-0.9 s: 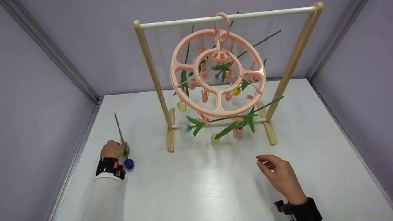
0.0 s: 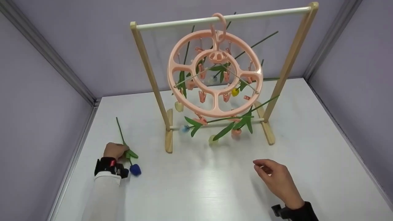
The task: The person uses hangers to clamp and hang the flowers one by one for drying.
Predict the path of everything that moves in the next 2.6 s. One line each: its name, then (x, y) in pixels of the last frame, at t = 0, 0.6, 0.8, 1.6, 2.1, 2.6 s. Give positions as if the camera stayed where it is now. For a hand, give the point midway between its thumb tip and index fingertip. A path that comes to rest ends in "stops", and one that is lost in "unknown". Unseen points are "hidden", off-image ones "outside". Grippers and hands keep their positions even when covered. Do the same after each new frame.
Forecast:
dark blue artificial tulip: (127, 148) (140, 145) (152, 145) (212, 155) (211, 149) (212, 147)
left hand: (128, 148) (144, 144) (158, 145) (212, 160) (198, 145) (171, 98)
right hand: (253, 163) (247, 166) (242, 165) (212, 144) (210, 138) (211, 136)

